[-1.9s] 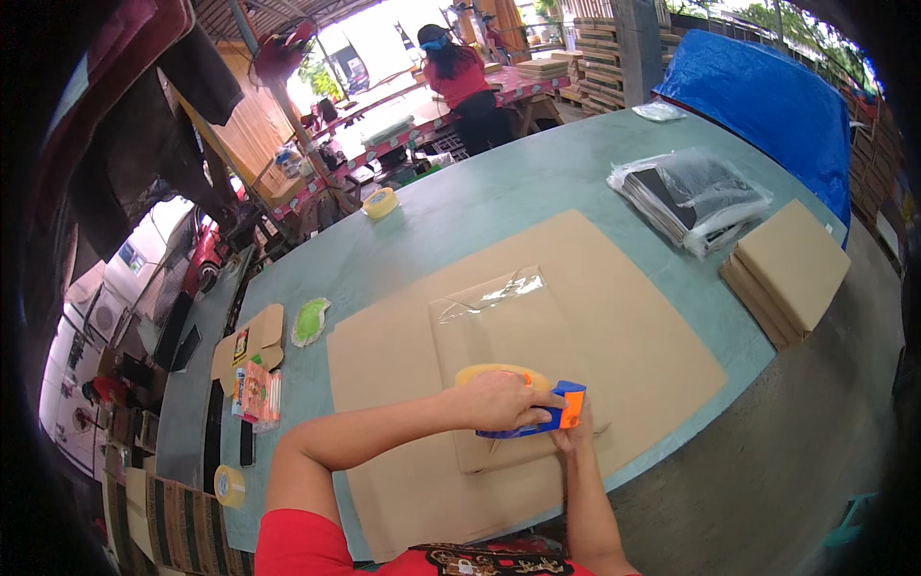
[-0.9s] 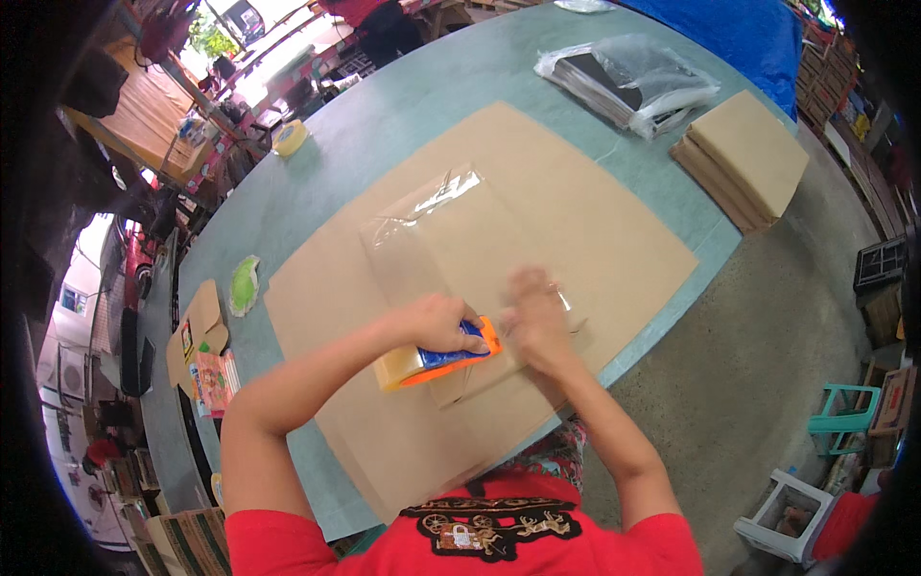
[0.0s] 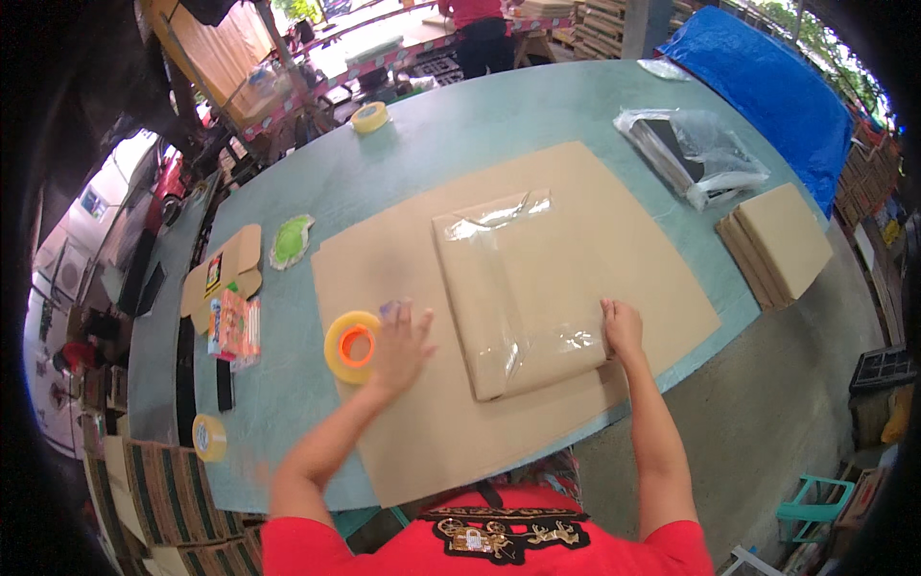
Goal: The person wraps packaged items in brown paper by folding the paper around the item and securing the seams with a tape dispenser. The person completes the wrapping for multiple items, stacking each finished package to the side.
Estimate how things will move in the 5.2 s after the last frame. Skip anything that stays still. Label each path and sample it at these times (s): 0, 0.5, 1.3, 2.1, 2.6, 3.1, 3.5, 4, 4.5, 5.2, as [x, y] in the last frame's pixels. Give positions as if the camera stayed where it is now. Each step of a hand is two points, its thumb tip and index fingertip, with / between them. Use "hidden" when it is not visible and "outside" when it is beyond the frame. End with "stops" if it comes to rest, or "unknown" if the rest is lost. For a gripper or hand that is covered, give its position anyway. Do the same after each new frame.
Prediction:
blue and orange tape dispenser: [360, 343] [375, 346] [375, 346] [375, 346] [375, 346] [375, 346] [378, 361] [303, 386] stops
brown paper-wrapped package: [518, 295] [513, 298] [786, 204] [793, 226] stops
dark panels in clear plastic: [694, 153] [694, 153] [694, 153] [678, 162] [681, 159] [634, 161] [568, 165] [504, 291] [432, 247] [445, 288]
left hand: [428, 346]/[421, 309] [447, 282]/[473, 283] [754, 161]/[741, 128] [653, 172]/[643, 182] [651, 154]/[645, 155] [635, 178]/[616, 169] [418, 319]/[390, 300] [337, 385]/[322, 366] [275, 328]/[278, 303] [392, 361]/[384, 348]
right hand: [602, 298]/[606, 315] [590, 324]/[593, 345] [820, 240]/[807, 228] [873, 245]/[873, 224] [815, 244]/[801, 237] [675, 190]/[651, 186] [657, 208]/[635, 193] [591, 302]/[589, 262] [519, 255]/[527, 225] [521, 349]/[533, 303]

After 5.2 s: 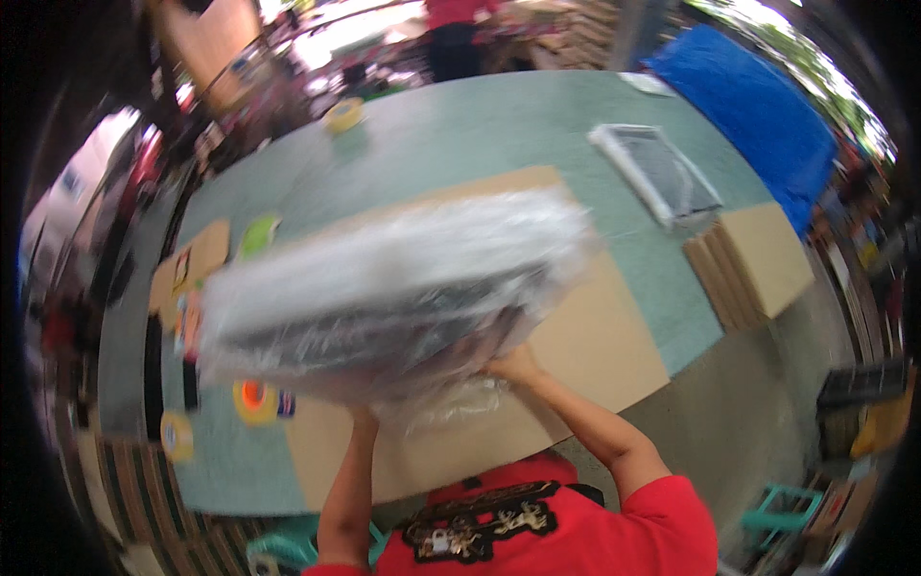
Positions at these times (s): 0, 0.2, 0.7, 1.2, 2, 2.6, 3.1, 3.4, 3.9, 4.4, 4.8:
blue and orange tape dispenser: [262, 397] [262, 397] [262, 397] [262, 397] [262, 397] [262, 397] [262, 397] [262, 397] [250, 394] [229, 393] [229, 393]
dark panels in clear plastic: [396, 302] [395, 285] [425, 332] [439, 332] [451, 324] [450, 323] [384, 349] stops
brown wrapping paper sheet: [504, 410] [504, 410] [504, 410] [540, 322] [545, 282] [538, 281] [455, 268] [408, 319] [375, 346] [394, 331] [412, 330]
left hand: [343, 373]/[337, 360] [342, 363]/[351, 366] [371, 357]/[366, 386] [391, 360]/[387, 395] [396, 360]/[389, 387] [399, 363]/[392, 390] [399, 317]/[358, 310] [408, 323]/[370, 311] [284, 406]/[271, 388] [316, 398]/[303, 400] [304, 396]/[296, 402]
right hand: [466, 368]/[479, 322] [467, 363]/[486, 334] [618, 359]/[638, 353] [665, 345]/[671, 341] [624, 284]/[624, 280] [615, 276]/[613, 265] [510, 311]/[517, 310] [433, 375]/[444, 375] [437, 358]/[425, 337] [447, 347]/[425, 315] [436, 353]/[424, 309]

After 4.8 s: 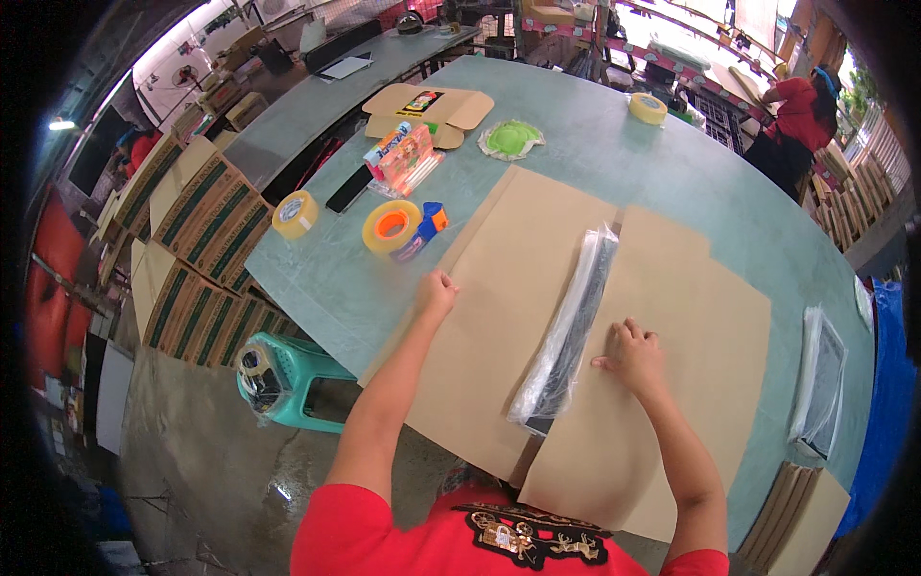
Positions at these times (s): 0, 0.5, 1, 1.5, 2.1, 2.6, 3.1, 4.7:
blue and orange tape dispenser: [403, 229] [403, 229] [403, 229] [403, 229] [412, 229] [563, 215] [706, 303] [694, 350]
brown wrapping paper sheet: [604, 338] [599, 345] [590, 342] [632, 346] [623, 351] [641, 348] [644, 338] [624, 339]
left hand: [454, 288]/[443, 286] [444, 277]/[442, 274] [432, 277]/[426, 280] [642, 372]/[626, 378] [459, 254]/[443, 226] [557, 213]/[551, 196] [681, 333]/[685, 308] [691, 337]/[684, 325]
right hand: [594, 368]/[618, 329] [624, 374]/[625, 349] [623, 380]/[621, 354] [638, 364]/[632, 347] [662, 367]/[653, 363] [657, 364]/[653, 362] [717, 294]/[706, 298] [658, 283]/[648, 270]

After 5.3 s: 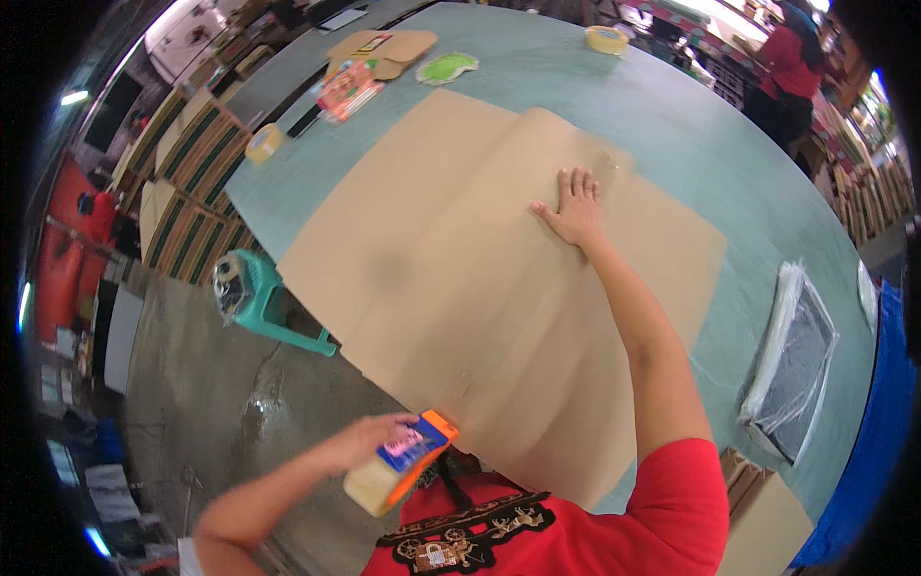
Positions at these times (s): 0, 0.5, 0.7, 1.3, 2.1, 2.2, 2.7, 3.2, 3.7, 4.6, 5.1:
blue and orange tape dispenser: [400, 461] [299, 405] [311, 258] [324, 248] stops
brown wrapping paper sheet: [497, 281] [484, 276] [484, 276] [484, 276] [496, 275] [491, 274] [481, 263] [478, 272] [488, 271] [497, 255] [496, 245]
left hand: [409, 428]/[419, 421] [356, 387]/[334, 379] [335, 285]/[328, 259] [479, 434]/[477, 410] [396, 368]/[403, 365] [442, 307]/[451, 290] [382, 353]/[391, 337] [404, 321]/[411, 330] [370, 407]/[368, 407] [378, 315]/[404, 319] [423, 351]/[432, 343]
right hand: [529, 206]/[562, 170] [529, 232]/[562, 195] [432, 427]/[416, 382] [516, 277]/[544, 241] [360, 391]/[380, 375] [358, 364]/[377, 355] [423, 374]/[448, 366] [523, 401]/[509, 401] [418, 441]/[408, 438] [455, 361]/[450, 309] [460, 358]/[467, 311]

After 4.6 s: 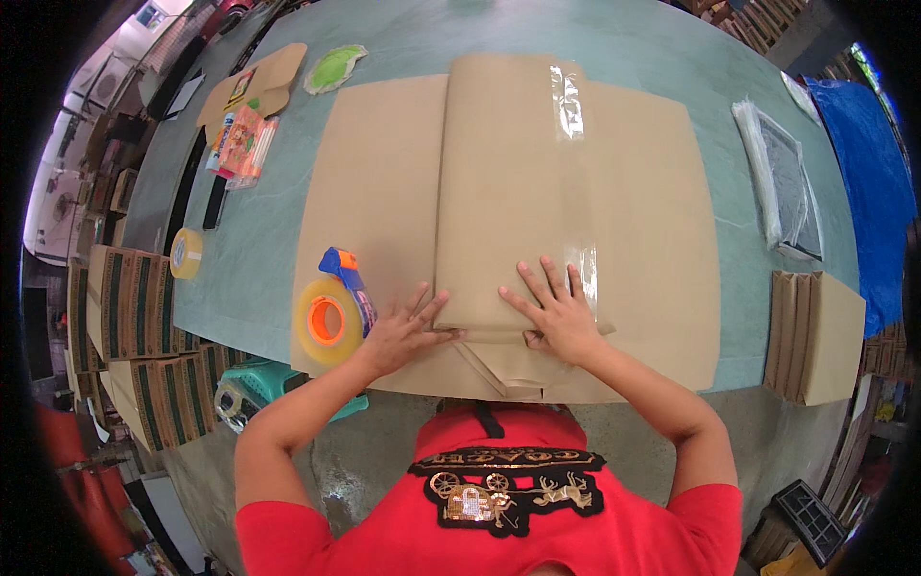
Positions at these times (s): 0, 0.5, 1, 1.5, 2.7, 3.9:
blue and orange tape dispenser: [334, 312] [334, 312] [334, 312] [324, 312] [472, 275] [308, 224]
brown wrapping paper sheet: [515, 216] [517, 206] [515, 203] [514, 206] [532, 205] [530, 198]
left hand: [425, 343]/[458, 329] [499, 347]/[503, 335] [522, 280]/[491, 275] [351, 284]/[326, 257] [511, 276]/[515, 257] [334, 240]/[333, 207]
right hand: [532, 337]/[503, 292] [539, 330]/[520, 284] [541, 294]/[547, 280] [514, 274]/[504, 301] [622, 281]/[652, 273] [474, 287]/[466, 239]

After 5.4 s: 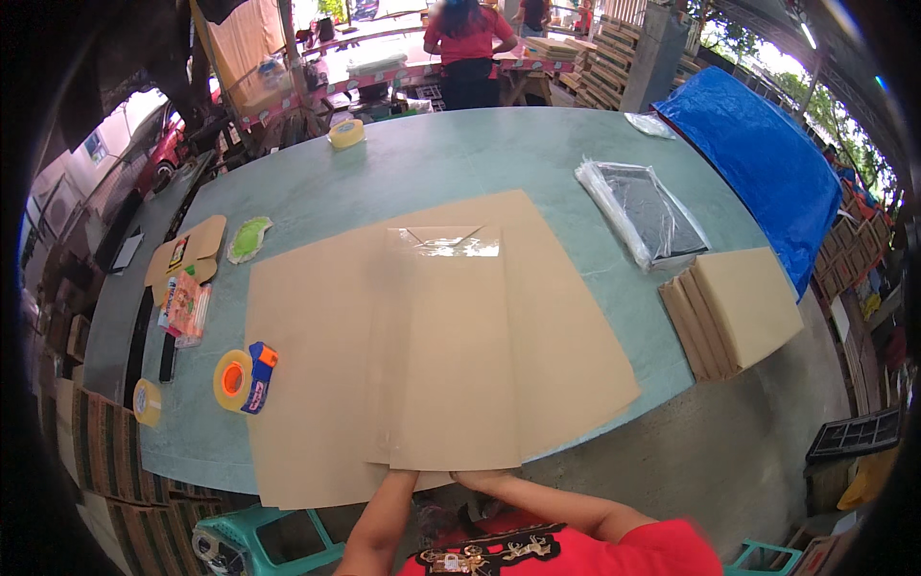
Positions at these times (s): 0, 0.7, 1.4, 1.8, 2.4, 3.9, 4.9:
brown wrapping paper sheet: [443, 346] [449, 338] [444, 334] [438, 340] [454, 333] [441, 322] [444, 320]
left hand: [431, 425]/[420, 407] [489, 464]/[473, 434] [427, 500]/[433, 486] [438, 342]/[431, 312] [422, 461]/[423, 436] [408, 416]/[430, 389] [410, 426]/[421, 415]
right hand: [446, 455]/[445, 445] [455, 337]/[468, 310] [475, 429]/[484, 411] [378, 455]/[389, 432] [431, 441]/[434, 425] [488, 414]/[473, 369] [451, 408]/[417, 369]

